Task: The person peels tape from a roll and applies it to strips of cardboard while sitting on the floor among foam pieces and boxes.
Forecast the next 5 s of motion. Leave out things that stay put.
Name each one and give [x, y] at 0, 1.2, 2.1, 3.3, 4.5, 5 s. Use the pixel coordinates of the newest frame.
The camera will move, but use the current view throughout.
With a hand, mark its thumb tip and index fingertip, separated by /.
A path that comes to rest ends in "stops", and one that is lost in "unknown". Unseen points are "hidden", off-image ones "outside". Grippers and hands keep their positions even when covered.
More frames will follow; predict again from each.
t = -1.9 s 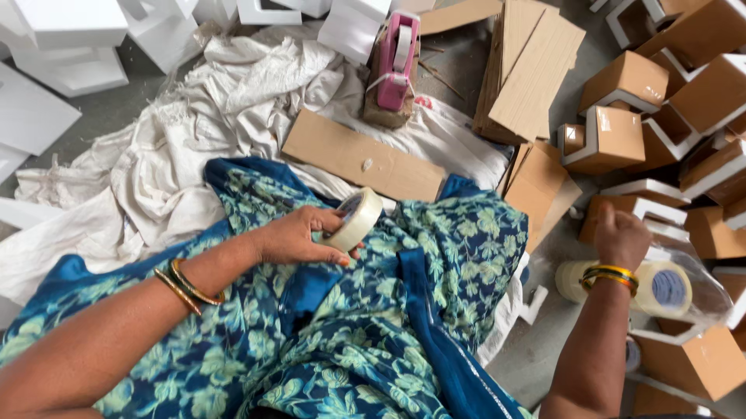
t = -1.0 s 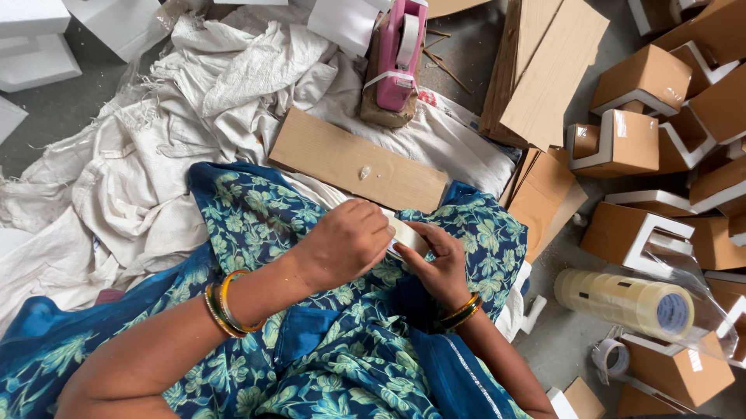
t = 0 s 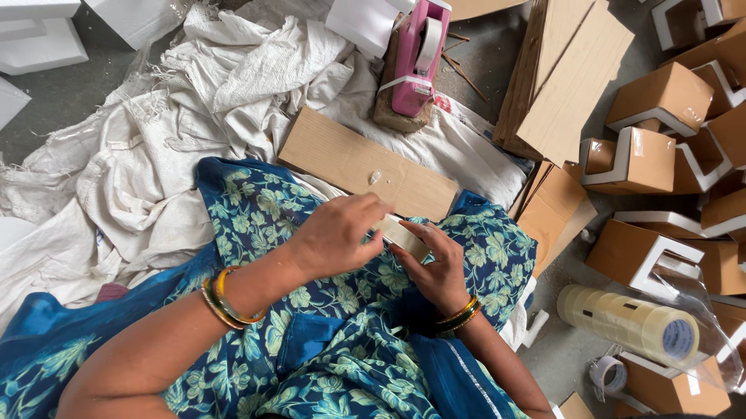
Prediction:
roll of clear tape: [400, 235] [385, 238] [388, 251] [387, 259] [407, 225] [466, 192]
left hand: [382, 237]/[383, 216] [374, 218]/[370, 213] [369, 252]/[363, 245] [358, 257]/[359, 253] [331, 169]/[329, 180] [201, 78]/[208, 98]
right hand: [391, 250]/[402, 222] [386, 256]/[392, 228] [381, 267]/[381, 238] [376, 272]/[375, 245] [418, 246]/[418, 228] [469, 214]/[469, 210]

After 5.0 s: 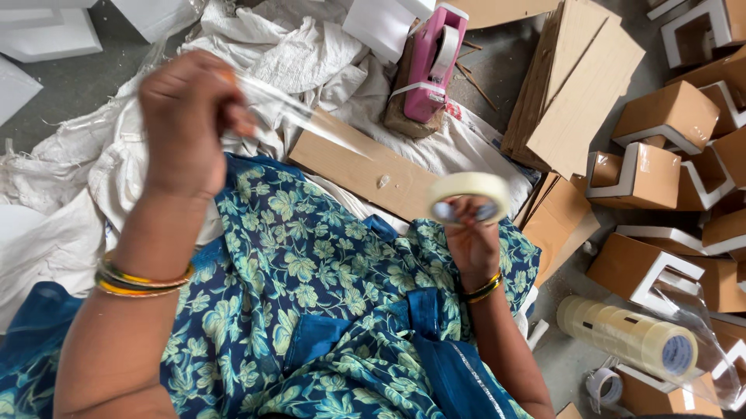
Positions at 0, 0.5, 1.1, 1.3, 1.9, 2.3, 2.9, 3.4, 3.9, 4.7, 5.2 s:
roll of clear tape: [469, 198] [503, 173] [657, 245] [679, 252] [558, 240] [538, 255] [530, 192] [488, 167] [550, 168] [622, 311] outside
left hand: [221, 74]/[227, 93] [136, 52]/[153, 69] [217, 161]/[244, 189] [211, 241]/[228, 256] [109, 230]/[118, 239] [89, 178]/[97, 191] [52, 163]/[74, 194] [417, 197]/[436, 135] [416, 213]/[417, 217] [380, 369]/[382, 356] [381, 368]/[382, 349]
right hand: [471, 219]/[472, 216] [551, 196]/[521, 183] [598, 237]/[702, 229] [605, 240]/[678, 233] [551, 262]/[540, 257] [573, 291]/[552, 279] [584, 188]/[554, 153] [541, 162]/[517, 125] [613, 174]/[587, 142] [722, 377]/[732, 336] outside

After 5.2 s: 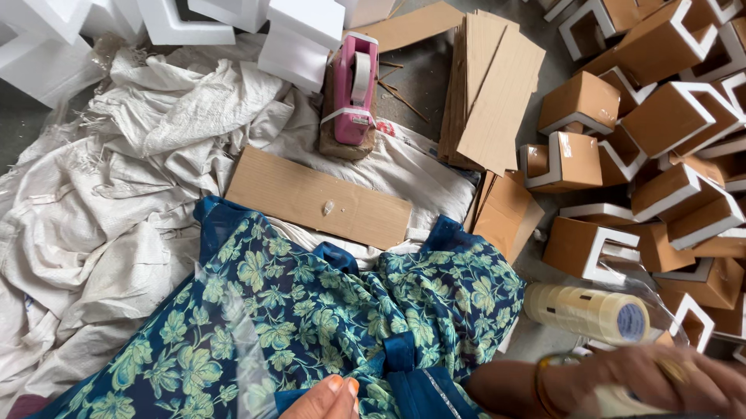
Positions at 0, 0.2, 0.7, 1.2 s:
roll of clear tape: [635, 405] [657, 386] [605, 317] [475, 184]
left hand: [351, 407]/[349, 386] [355, 405]/[357, 385] [355, 401]/[357, 387] [341, 409]/[370, 396]
right hand: [703, 394]/[717, 396] [696, 360]/[708, 352] [662, 318]/[677, 276] [498, 185]/[495, 156]

